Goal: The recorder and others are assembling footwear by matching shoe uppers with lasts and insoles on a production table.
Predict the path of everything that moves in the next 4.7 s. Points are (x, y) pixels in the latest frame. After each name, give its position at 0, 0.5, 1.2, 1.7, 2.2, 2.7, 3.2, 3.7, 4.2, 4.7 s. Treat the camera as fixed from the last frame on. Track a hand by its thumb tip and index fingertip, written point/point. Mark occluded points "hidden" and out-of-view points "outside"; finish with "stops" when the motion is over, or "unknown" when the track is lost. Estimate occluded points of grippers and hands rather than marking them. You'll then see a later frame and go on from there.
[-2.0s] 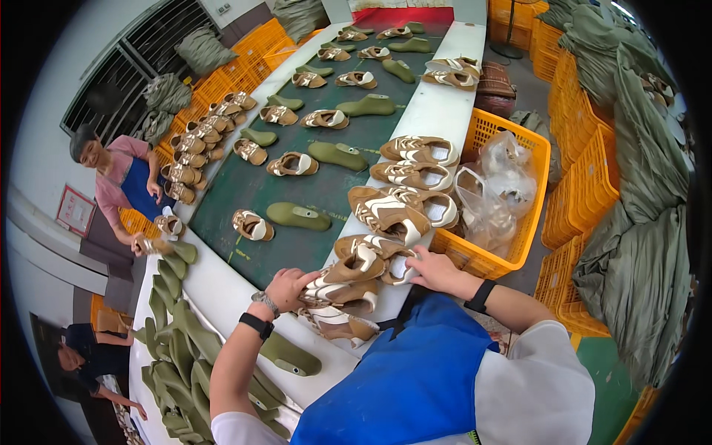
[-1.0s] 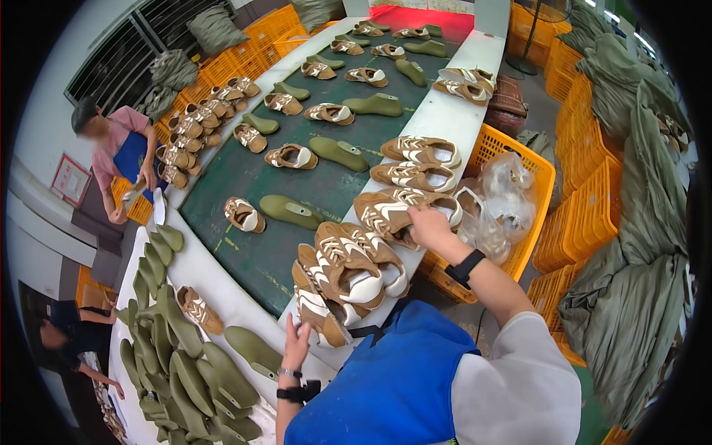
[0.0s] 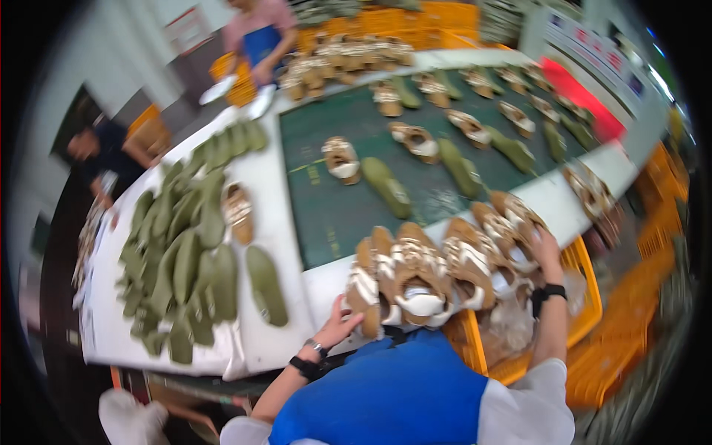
green shoe last: (266, 285) (250, 281) (279, 277) (313, 211) (310, 203) stops
brown and white shoe upper: (363, 289) (342, 294) (324, 286) (330, 269) (333, 258) (317, 268) (330, 259) (462, 227) (453, 239) (449, 244)
pair of brown shoe uppers: hidden hidden hidden hidden (208, 199) (225, 209) (230, 192) (311, 227) (345, 300) (330, 287)
brown and white shoe upper: hidden hidden hidden hidden hidden (209, 178) (209, 178) (209, 178) (209, 178) (291, 191)
left hand: (362, 316)/(342, 295) (279, 307)/(259, 290) (288, 304)/(273, 278) (330, 235)/(317, 214) (248, 195)/(241, 177) (244, 220)/(227, 202) (235, 199)/(220, 180) (289, 237)/(298, 213) (336, 265)/(357, 256) (300, 217)/(299, 218)
right hand: (532, 235)/(537, 226) (492, 230)/(492, 223) (327, 309)/(336, 285) (337, 291)/(348, 267) (344, 283)/(355, 258) (337, 288)/(342, 265) (349, 282)/(357, 257) (460, 277)/(489, 254) (458, 285)/(482, 264) (456, 287)/(478, 267)

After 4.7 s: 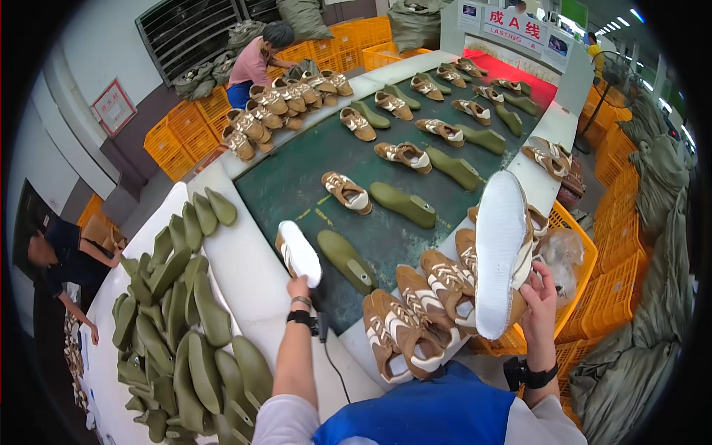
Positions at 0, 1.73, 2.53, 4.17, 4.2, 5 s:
green shoe last: (346, 261) (346, 261) (346, 261) (357, 234) (354, 234) (371, 232)
green shoe last: (254, 373) (254, 373) (289, 360) (310, 347) (309, 348) (303, 359)
brown and white shoe upper: (503, 254) (325, 345) (369, 319) (321, 222) stops
brown and white shoe upper: (298, 253) hidden (344, 355) stops
left hand: (304, 275)/(302, 276) (313, 345)/(333, 328) (305, 368)/(281, 360) (330, 375)/(313, 363) (330, 376)/(313, 364) (289, 340)/(264, 334)
right hand: (524, 286)/(531, 263) (378, 391)/(372, 371) (415, 354)/(415, 335) (373, 256)/(374, 247) (371, 255)/(372, 247) (424, 279)/(391, 260)

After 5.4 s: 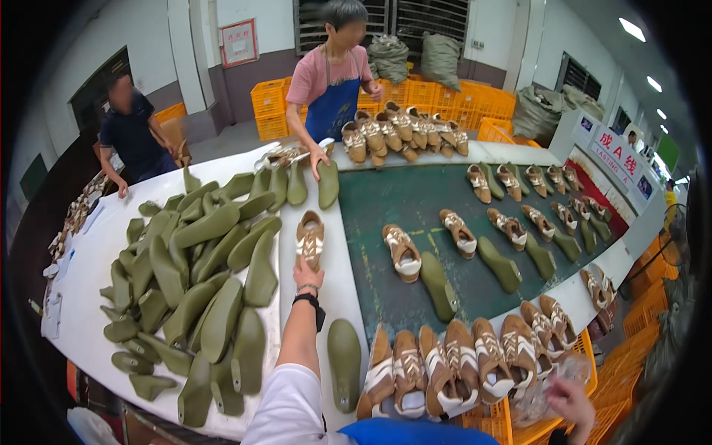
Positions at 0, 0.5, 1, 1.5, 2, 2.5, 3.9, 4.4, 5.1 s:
green shoe last: (344, 363) (344, 363) (344, 363) (335, 359) (364, 288) (377, 295) (399, 295) stops
brown and white shoe upper: (309, 239) (320, 283) (446, 393) (503, 370) (513, 375) (514, 353) (460, 371) (448, 372) (445, 369)
left hand: (320, 275)/(304, 258) (286, 289)/(293, 284) (336, 367)/(362, 368) (337, 378)/(321, 355) (363, 300)/(357, 281) (371, 308)/(368, 295) (412, 390)/(419, 368) (423, 389)/(418, 383) (428, 395)/(443, 378)
right hand: (549, 403)/(552, 382) (508, 383)/(505, 366) (493, 364)/(476, 360) (550, 366)/(543, 362) (551, 386)/(548, 381) (535, 363)/(531, 358) (431, 403)/(436, 386) (432, 403)/(434, 387) (444, 394)/(446, 380)

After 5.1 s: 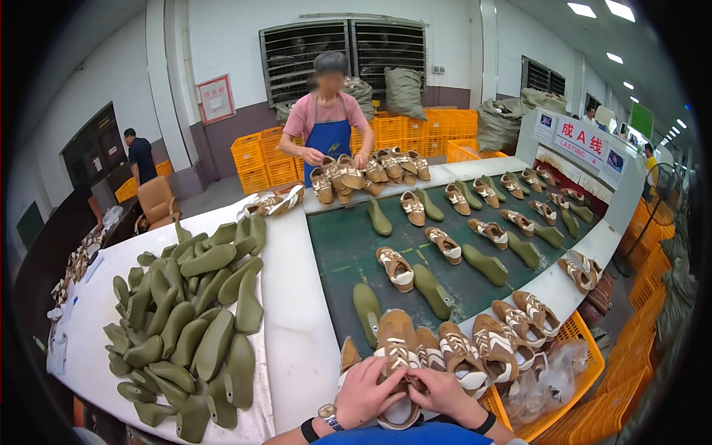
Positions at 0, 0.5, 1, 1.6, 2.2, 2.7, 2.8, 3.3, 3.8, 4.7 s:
green shoe last: (368, 313) (368, 313) (368, 313) (368, 313) (368, 313) (380, 298) (380, 301) (375, 305) stops
brown and white shoe upper: (397, 358) (389, 358) (391, 358) (392, 356) (336, 277) stops
green shoe last: (240, 369) (240, 369) (240, 369) (240, 369) (240, 369) (240, 369) (240, 369) (240, 369) (239, 355) (310, 368)
left hand: (394, 388)/(403, 370) (403, 384)/(405, 371) (402, 394)/(398, 391) (393, 412)/(394, 382) (343, 301)/(335, 289) (374, 334)/(391, 317) (376, 336)/(388, 322) (364, 330)/(370, 309) (246, 377)/(231, 355) (224, 341)/(209, 324)
right hand: (413, 387)/(410, 373) (410, 387)/(415, 373) (412, 389)/(413, 378) (411, 367)/(414, 353) (456, 358)/(455, 348) (462, 348)/(459, 342) (462, 350)/(461, 344) (461, 366)/(460, 359) (440, 373)/(436, 366) (393, 386)/(388, 381)

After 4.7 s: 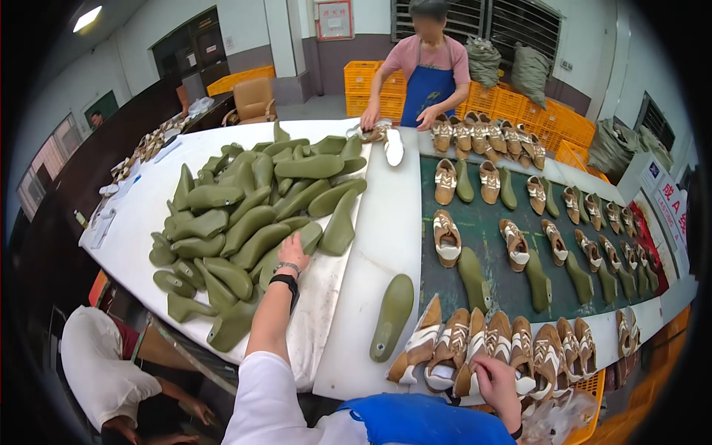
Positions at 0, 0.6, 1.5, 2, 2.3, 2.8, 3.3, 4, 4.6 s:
green shoe last: (297, 245) (301, 221) (370, 277) (388, 186) stops
green shoe last: (339, 222) (339, 222) (339, 222) (357, 211) (368, 186) stops
green shoe last: (335, 197) (335, 197) (335, 197) (335, 197) (337, 197) (339, 230) (343, 257) (351, 216) (351, 216)
green shoe last: hidden hidden (280, 298) (280, 298) (280, 298) (280, 298) (280, 298) (278, 296) (362, 320)
left hand: (307, 257)/(297, 234) (306, 233)/(285, 210) (365, 292)/(344, 277) (364, 247)/(353, 222) (369, 203)/(362, 184) (330, 263)/(325, 251) (377, 279)/(355, 253) (276, 313)/(263, 297) (354, 359)/(345, 338)
right hand: (479, 368)/(477, 361) (467, 362)/(467, 355) (475, 357)/(473, 351) (479, 354)/(478, 349) (482, 345)/(479, 339) (468, 346)/(467, 341) (471, 356)/(470, 350) (455, 349)/(451, 342) (385, 326)/(391, 308)

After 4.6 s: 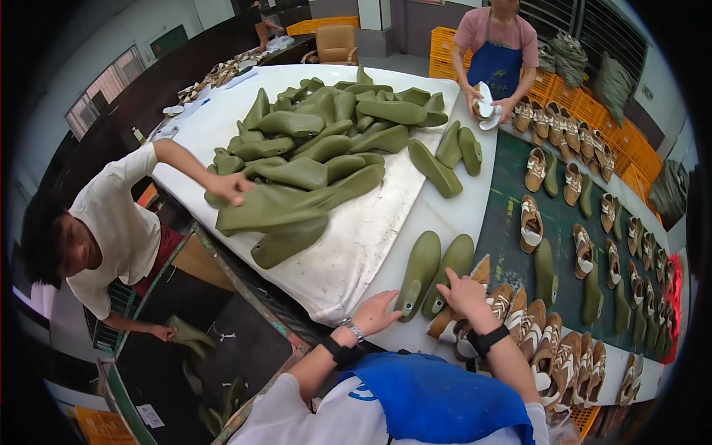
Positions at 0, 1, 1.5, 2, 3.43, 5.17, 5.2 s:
brown and white shoe upper: hidden hidden (434, 190) (431, 180) (423, 195) (476, 302) (474, 303)
bunch of brown shoe uppers: hidden hidden (468, 173) (468, 173) (454, 179) (519, 333) (519, 333)
left hand: (398, 313)/(396, 290) (409, 318)/(416, 300) (358, 269)/(358, 247) (408, 199)/(411, 168) (399, 221)/(403, 211) (435, 314)/(431, 288) (433, 311)/(429, 286)
right hand: (439, 287)/(449, 271) (431, 282)/(440, 272) (432, 282)/(441, 280) (444, 283)/(447, 266) (443, 210)/(456, 210) (577, 399)/(586, 395) (575, 400)/(584, 396)

